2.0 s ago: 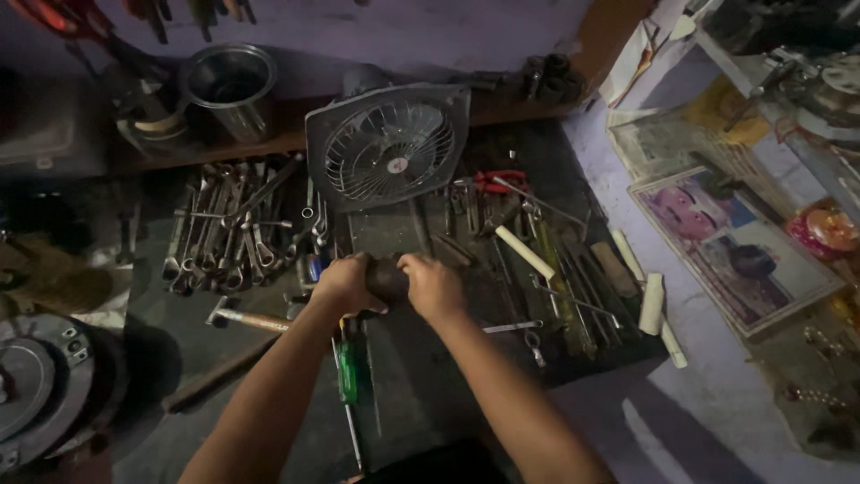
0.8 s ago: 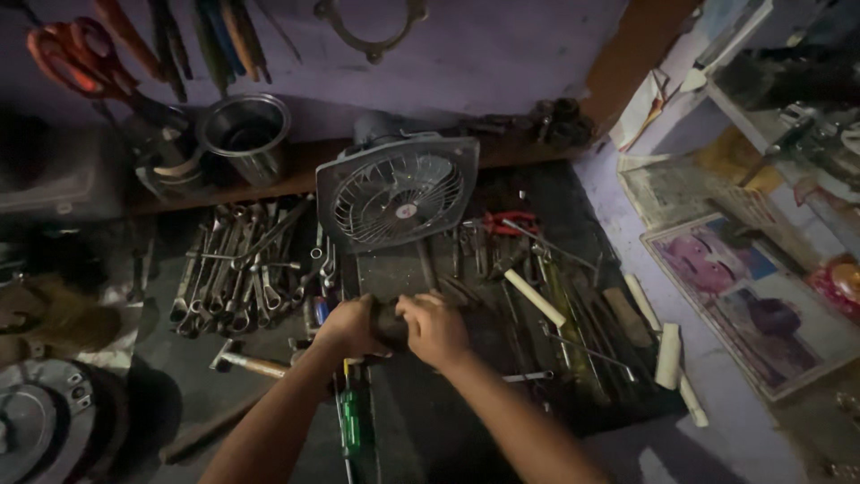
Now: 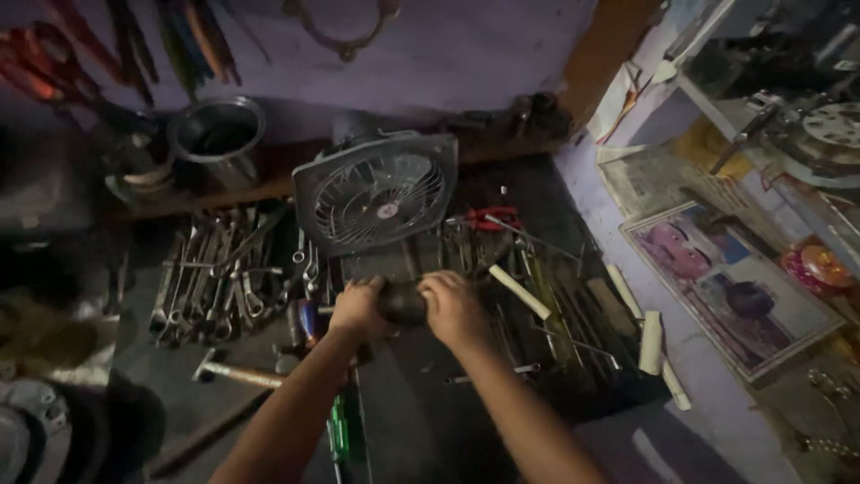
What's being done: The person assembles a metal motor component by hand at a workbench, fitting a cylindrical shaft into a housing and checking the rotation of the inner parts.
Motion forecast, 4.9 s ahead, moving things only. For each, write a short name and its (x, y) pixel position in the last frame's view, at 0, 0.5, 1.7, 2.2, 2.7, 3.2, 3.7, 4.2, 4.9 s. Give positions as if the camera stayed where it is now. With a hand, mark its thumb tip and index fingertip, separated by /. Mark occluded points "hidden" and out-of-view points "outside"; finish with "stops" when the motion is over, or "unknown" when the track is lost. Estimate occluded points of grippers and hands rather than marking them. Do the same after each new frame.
dark cylindrical motor rotor with shaft: (402, 302) (382, 302) (382, 301) (389, 297) (388, 304) stops
left hand: (390, 334)/(380, 284) (381, 328)/(381, 284) (387, 329)/(371, 288) (391, 335)/(367, 278) (388, 327)/(371, 290) (390, 335)/(361, 293) (389, 333)/(364, 297) (386, 324)/(364, 287) (390, 337)/(365, 299)
right hand: (426, 290)/(423, 286) (383, 306)/(377, 293) (392, 306)/(372, 283) (407, 304)/(379, 280) (380, 298)/(381, 274) (388, 305)/(393, 269) (387, 315)/(384, 281) (387, 322)/(383, 287) (401, 305)/(392, 280)

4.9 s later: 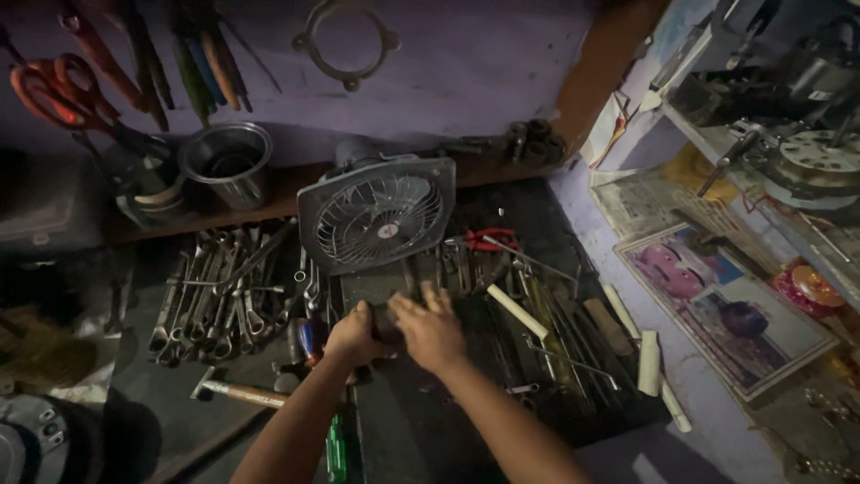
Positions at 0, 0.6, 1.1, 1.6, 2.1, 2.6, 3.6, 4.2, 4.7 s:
right hand: (401, 323)/(392, 298) (404, 322)/(400, 302) (398, 328)/(396, 306) (387, 314)/(393, 305) (362, 317)/(383, 284) (352, 327)/(376, 291) (378, 332)/(401, 283) (386, 349)/(388, 300) (417, 338)/(381, 304)

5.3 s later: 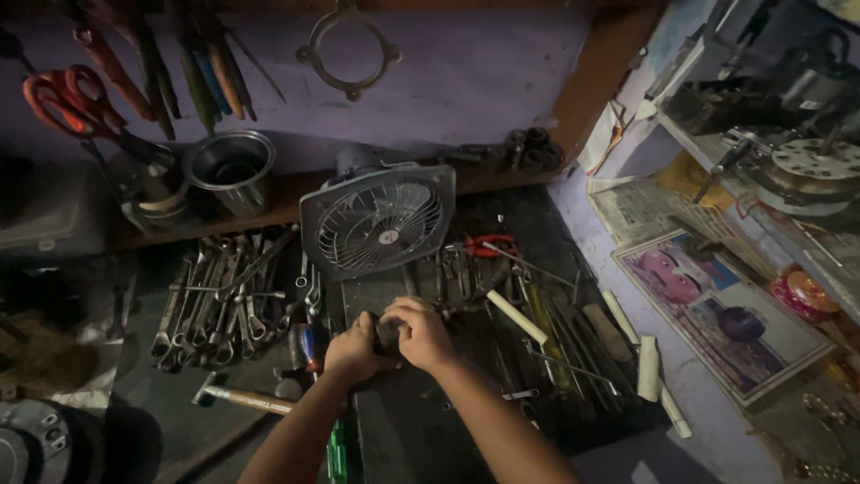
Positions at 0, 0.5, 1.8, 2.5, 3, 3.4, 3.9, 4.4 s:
dark cylindrical motor rotor with shaft: (390, 335) (389, 337) (390, 341) (386, 338) (383, 340) (385, 327) (420, 331) (420, 334)
left hand: (398, 368)/(369, 325) (392, 365)/(366, 324) (395, 370)/(367, 324) (390, 367)/(363, 320) (388, 368)/(366, 328) (389, 342)/(374, 311) (432, 331)/(414, 297) (442, 368)/(387, 302)
right hand: (406, 328)/(387, 320) (385, 339)/(385, 316) (391, 376)/(388, 323) (398, 352)/(392, 317) (393, 351)/(373, 330) (408, 322)/(408, 307) (439, 353)/(438, 313) (447, 346)/(448, 314)

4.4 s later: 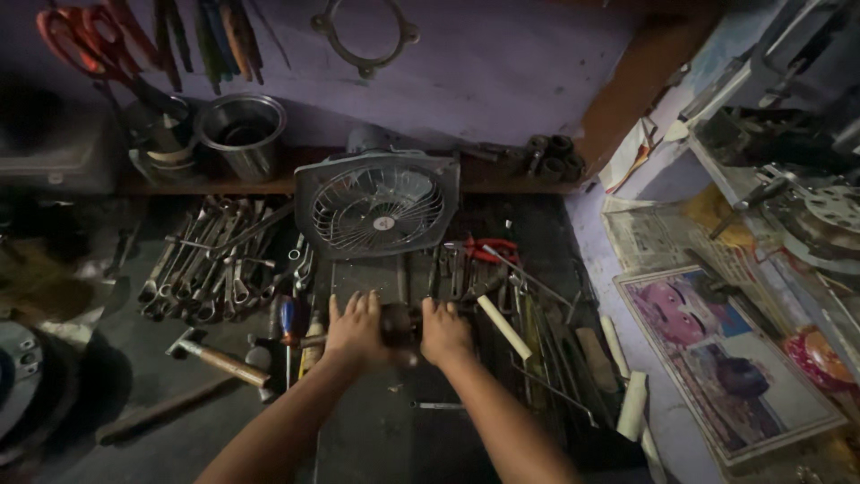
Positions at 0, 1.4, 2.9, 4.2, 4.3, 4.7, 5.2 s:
dark cylindrical motor rotor with shaft: (399, 327) (400, 335) (397, 314) (396, 312) (401, 318) (396, 316) (398, 307)
left hand: (413, 365)/(369, 290) (379, 343)/(384, 299) (395, 345)/(393, 285) (389, 359)/(376, 278) (409, 373)/(407, 295) (386, 337)/(368, 278) (393, 335)/(377, 272)
right hand: (427, 342)/(432, 310) (431, 331)/(426, 315) (416, 328)/(418, 287) (420, 331)/(421, 299) (416, 331)/(419, 299) (410, 351)/(411, 289) (414, 329)/(413, 283)

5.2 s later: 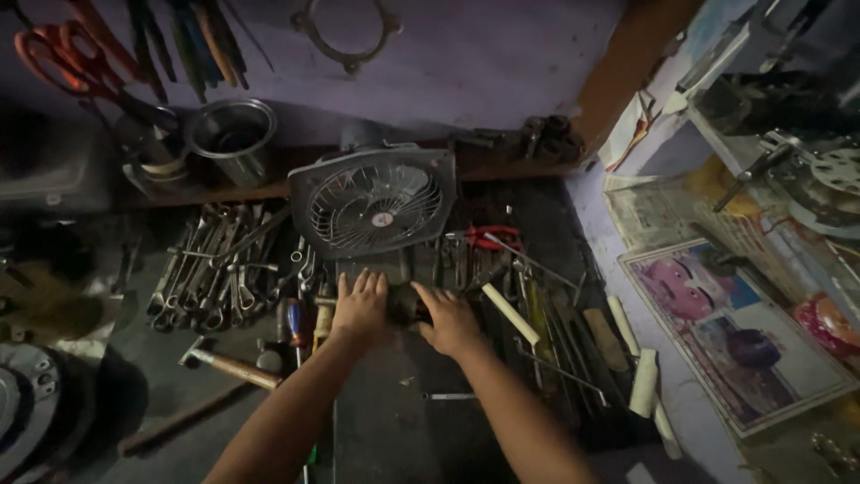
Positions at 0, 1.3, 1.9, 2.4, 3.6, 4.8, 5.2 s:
left hand: (399, 334)/(381, 272) (422, 357)/(408, 287) (397, 339)/(374, 277) (402, 342)/(376, 277) (405, 345)/(381, 276) (418, 351)/(408, 286) (420, 351)/(404, 284)

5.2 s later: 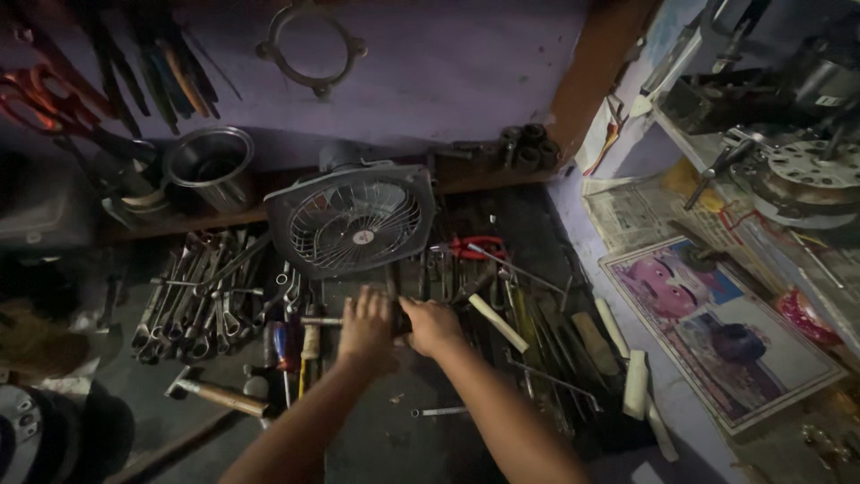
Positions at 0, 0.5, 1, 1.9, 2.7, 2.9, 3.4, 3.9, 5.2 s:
dark cylindrical motor rotor with shaft: (392, 320) (385, 320) (374, 319) (362, 318) stops
left hand: (402, 360)/(382, 294) (375, 335)/(363, 290) (378, 327)/(363, 280) (371, 345)/(358, 300) (369, 352)/(352, 297) (369, 351)/(351, 296) (369, 355)/(357, 305) (370, 359)/(356, 306) (366, 352)/(347, 299)
right hand: (406, 339)/(403, 296) (396, 343)/(397, 293) (376, 341)/(366, 291) (378, 349)/(359, 299) (395, 337)/(388, 303) (386, 321)/(380, 308) (384, 329)/(380, 304) (382, 331)/(377, 331) (379, 327)/(380, 306)

